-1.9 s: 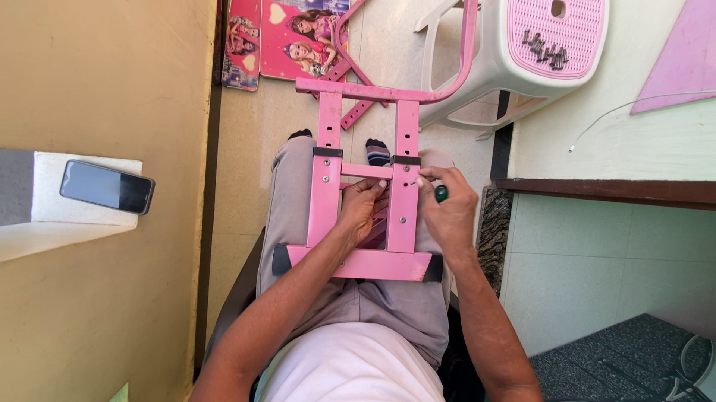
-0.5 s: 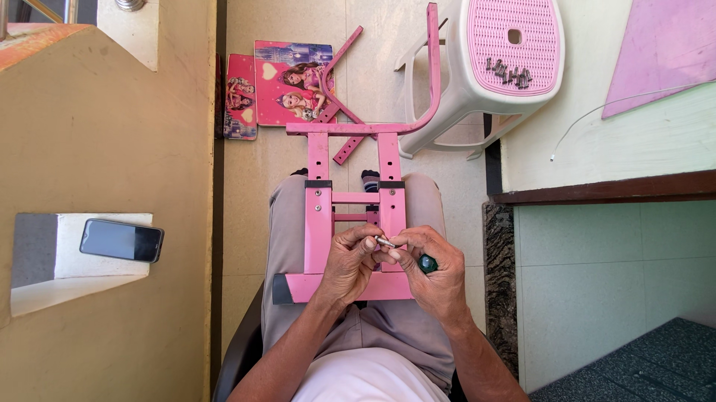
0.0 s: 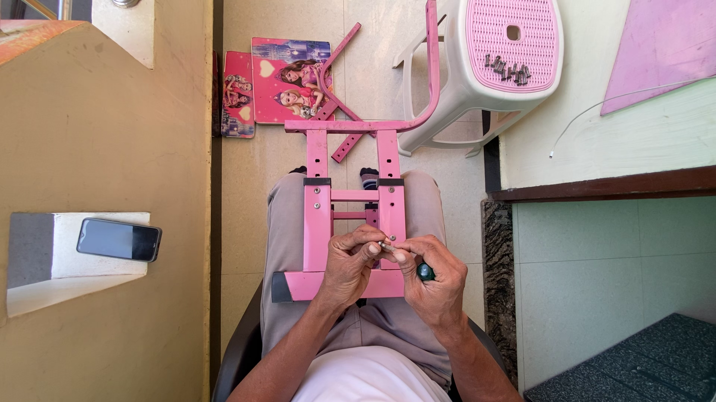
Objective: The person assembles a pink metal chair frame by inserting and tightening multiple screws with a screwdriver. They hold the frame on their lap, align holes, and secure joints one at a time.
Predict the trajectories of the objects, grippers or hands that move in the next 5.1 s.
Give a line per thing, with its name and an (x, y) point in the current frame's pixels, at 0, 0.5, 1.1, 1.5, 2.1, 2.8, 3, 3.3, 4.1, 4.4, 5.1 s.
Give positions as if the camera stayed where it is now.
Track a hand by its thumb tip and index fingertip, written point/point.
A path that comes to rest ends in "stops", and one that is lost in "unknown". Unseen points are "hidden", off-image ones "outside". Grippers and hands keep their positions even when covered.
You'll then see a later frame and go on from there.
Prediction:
green-handled screwdriver: (425, 271) (423, 274) (422, 270) (422, 268) (433, 261) (517, 72) (504, 60) (522, 63) (450, 175) (430, 185) (410, 178)
metal bolt: (387, 247) (389, 243) (389, 243) (387, 245) (397, 239) (508, 65) hidden hidden hidden hidden hidden
left hand: (374, 246)/(380, 237) (378, 245)/(381, 235) (379, 245)/(381, 233) (381, 249)/(381, 231) (389, 243)/(388, 219) (381, 233)/(373, 231) (374, 232)/(371, 235) (360, 221)/(373, 227) (371, 194)/(378, 194) (370, 200)/(376, 197) (369, 201)/(379, 195)
right hand: (394, 252)/(396, 247) (392, 257)/(401, 239) (391, 253)/(398, 242) (394, 249)/(392, 247) (402, 247)/(399, 243) (507, 65)/(514, 63) (496, 56)/(502, 55) (513, 51)/(518, 54) (462, 156)/(469, 150) (438, 175)/(447, 168) (405, 171)/(413, 164)

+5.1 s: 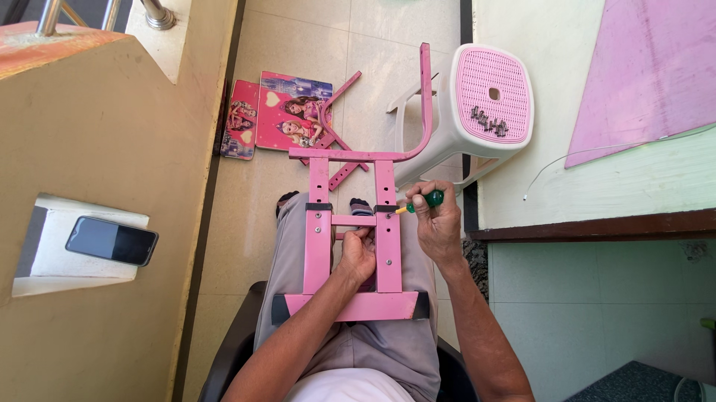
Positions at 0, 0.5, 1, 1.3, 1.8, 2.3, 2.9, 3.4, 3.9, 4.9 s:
green-handled screwdriver: (416, 204) (405, 201) (390, 211) (393, 207) (391, 206) (406, 202) (402, 207) (405, 203) stops
left hand: (367, 226)/(377, 221) (368, 224)/(372, 223) (360, 212)/(372, 216) (359, 211)/(373, 217) (358, 212)/(371, 218) (358, 213)/(371, 218) (359, 211)/(373, 218) (358, 211)/(373, 219) (359, 212)/(374, 217) (374, 216)/(379, 218)
right hand: (412, 198)/(419, 192) (400, 196)/(419, 191) (403, 186)/(398, 206) (418, 181)/(411, 208) (397, 179)/(410, 205) (403, 197)/(422, 195) (407, 218)/(416, 209) (408, 202)/(426, 208) (425, 213)/(428, 209) (405, 201)/(437, 209)

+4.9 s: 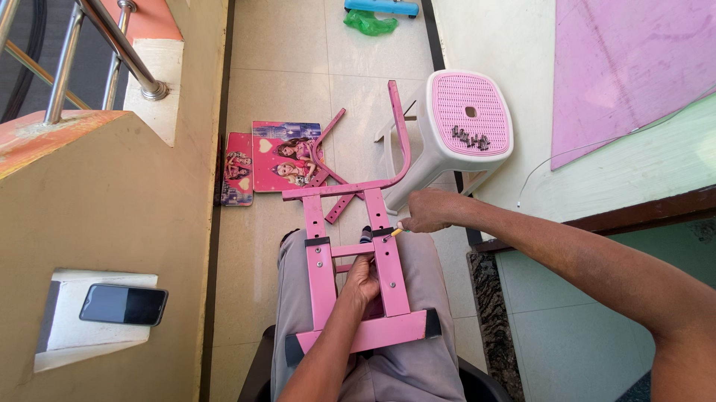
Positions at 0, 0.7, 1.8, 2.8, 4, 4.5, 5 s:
green-handled screwdriver: (402, 227) (398, 232) (393, 235) (394, 232) (396, 228) (385, 236) (396, 228)
right hand: (401, 225)/(433, 230) (418, 233)/(423, 231) (412, 236)/(414, 233) (397, 232)/(411, 222) (413, 230)/(418, 225) (398, 232)/(409, 231) (397, 228)/(425, 235)

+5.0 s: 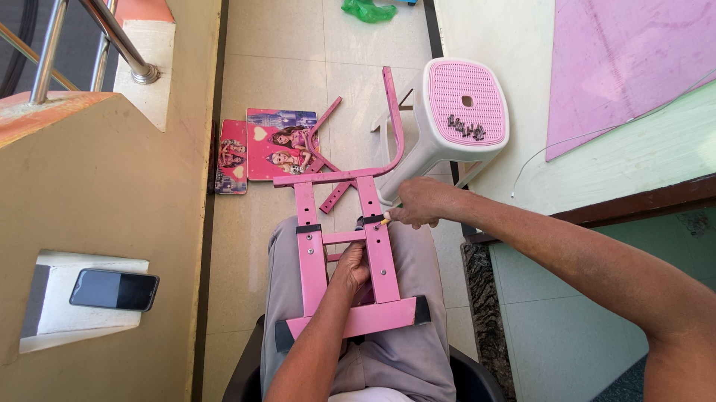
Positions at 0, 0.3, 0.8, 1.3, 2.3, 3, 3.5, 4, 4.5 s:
right hand: (389, 218)/(417, 225) (401, 225)/(413, 217) (394, 233)/(400, 218) (399, 223)/(405, 219) (404, 224)/(408, 218) (386, 227)/(405, 218) (396, 225)/(397, 219) (394, 224)/(400, 210) (401, 221)/(405, 218)

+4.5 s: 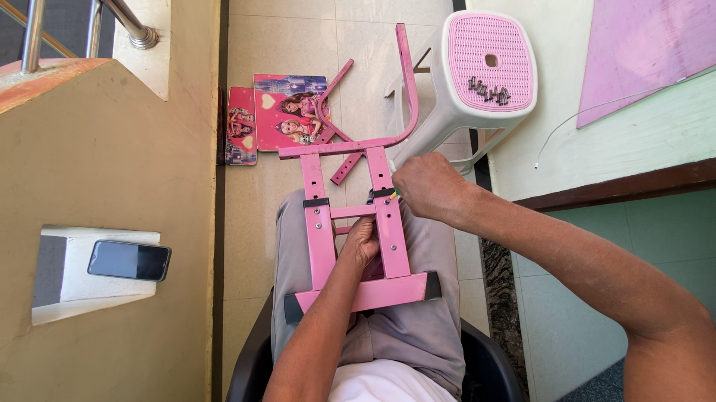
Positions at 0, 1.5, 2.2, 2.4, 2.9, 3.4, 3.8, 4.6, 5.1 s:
right hand: (413, 192)/(417, 189) (406, 195)/(407, 188) (412, 195)/(412, 181) (414, 194)/(410, 181) (396, 194)/(407, 173) (400, 194)/(411, 184) (410, 195)/(404, 179) (404, 185)/(414, 173) (422, 186)/(409, 176)

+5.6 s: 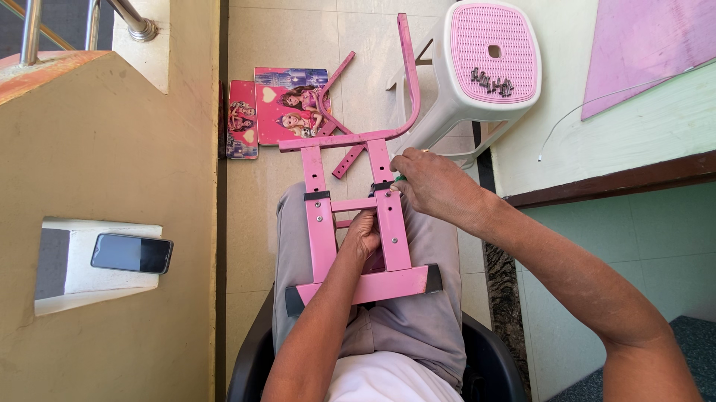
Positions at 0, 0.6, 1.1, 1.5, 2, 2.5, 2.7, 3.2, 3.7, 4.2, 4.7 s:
green-handled screwdriver: (401, 179) (404, 177) (431, 170) (406, 188) (401, 193) stops
right hand: (402, 187)/(401, 170) (407, 183)/(400, 160) (436, 135)/(427, 133) (392, 192)/(399, 190) (388, 193)/(396, 190) (388, 196)/(393, 188) stops

